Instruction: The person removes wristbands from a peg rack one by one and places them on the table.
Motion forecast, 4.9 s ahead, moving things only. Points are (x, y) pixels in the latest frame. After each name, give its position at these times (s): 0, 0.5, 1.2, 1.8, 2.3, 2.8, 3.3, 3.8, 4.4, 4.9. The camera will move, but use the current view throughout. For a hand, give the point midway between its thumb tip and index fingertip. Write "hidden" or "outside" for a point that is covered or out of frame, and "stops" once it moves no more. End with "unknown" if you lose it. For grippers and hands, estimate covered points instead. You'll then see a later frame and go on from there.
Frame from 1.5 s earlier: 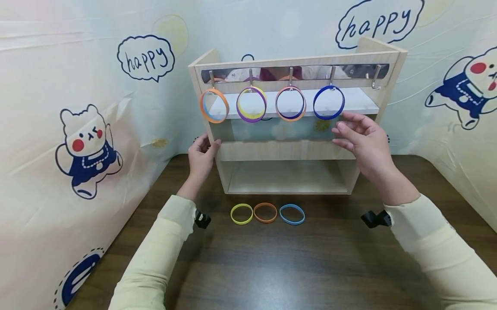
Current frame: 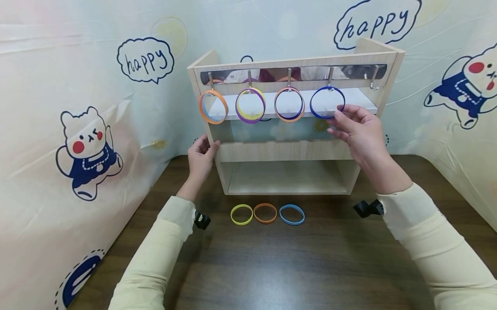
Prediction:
dark blue wristband: (328, 102) (332, 99) (338, 100) (337, 125) (333, 148) (328, 164) (325, 181) (323, 196) (320, 208) (319, 214)
right hand: (329, 109) (334, 105) (341, 106) (341, 129) (337, 150) (335, 163) (330, 180) (328, 195) (324, 207) (323, 212)

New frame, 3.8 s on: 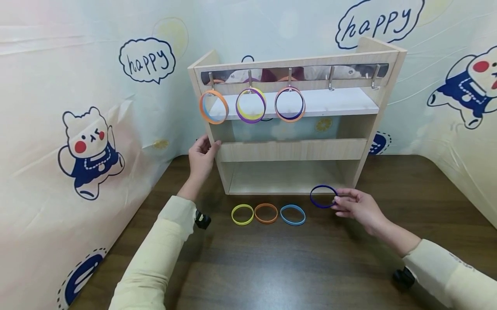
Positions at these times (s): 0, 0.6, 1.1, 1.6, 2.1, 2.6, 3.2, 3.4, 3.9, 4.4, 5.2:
dark blue wristband: (324, 196) (321, 208) (320, 214) stops
right hand: (329, 195) (325, 208) (324, 212) (323, 214) (323, 215) (323, 215) (325, 206) (325, 198) (321, 173) (315, 152) (301, 122)

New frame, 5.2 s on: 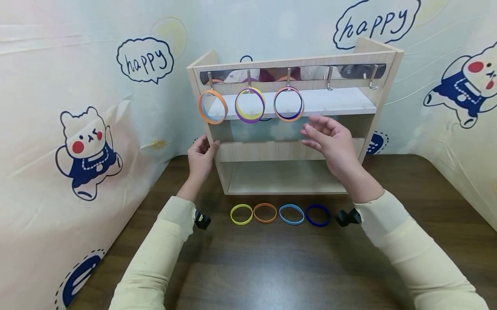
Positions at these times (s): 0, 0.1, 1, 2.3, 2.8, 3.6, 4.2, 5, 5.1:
orange wristband: (289, 105) (289, 105) (289, 105) (291, 99) (301, 101) (316, 138) (327, 165) (337, 197) (339, 197)
right hand: (300, 122) (298, 120) (292, 112) (298, 101) (308, 104) (325, 133) (333, 160) (343, 193) (345, 195)

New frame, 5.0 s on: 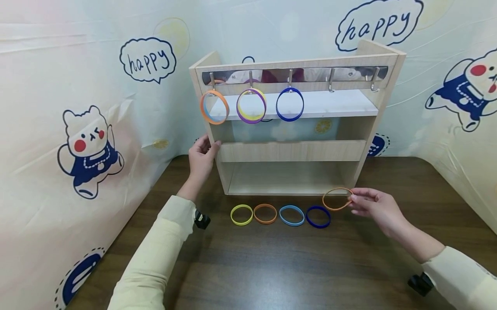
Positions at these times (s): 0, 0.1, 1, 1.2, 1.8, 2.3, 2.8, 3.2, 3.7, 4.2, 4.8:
orange wristband: (338, 199) (340, 199) (349, 215) stops
right hand: (344, 195) (346, 197) (353, 213) (353, 215) (352, 217) (352, 217) (353, 215) (350, 202) (330, 177) (315, 151) (301, 124)

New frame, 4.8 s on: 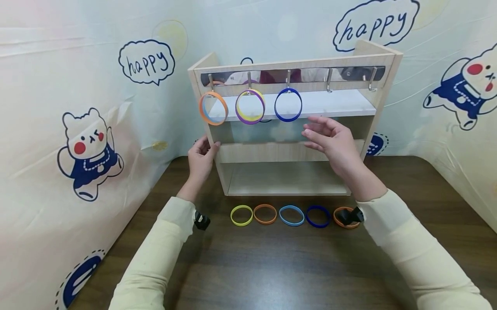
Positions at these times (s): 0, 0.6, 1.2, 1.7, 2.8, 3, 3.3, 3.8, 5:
dark blue wristband: (288, 105) (288, 105) (286, 106) (286, 106) (288, 116) (286, 127) (276, 149) (264, 182) (241, 232)
right hand: (300, 124) (290, 115) (286, 116) (289, 112) (293, 120) (290, 131) (282, 151) (269, 183) (245, 232)

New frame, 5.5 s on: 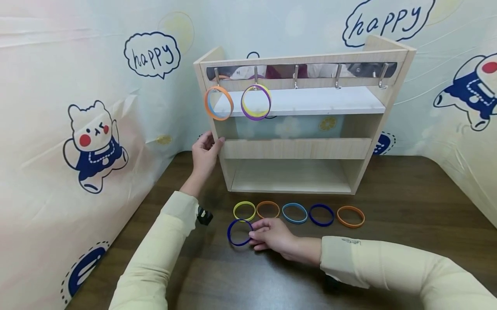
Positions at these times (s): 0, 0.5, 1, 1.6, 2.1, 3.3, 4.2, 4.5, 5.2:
right hand: (242, 232) (241, 234) (240, 236) (240, 237) (242, 235) (249, 180) (259, 124) (257, 118) (255, 114)

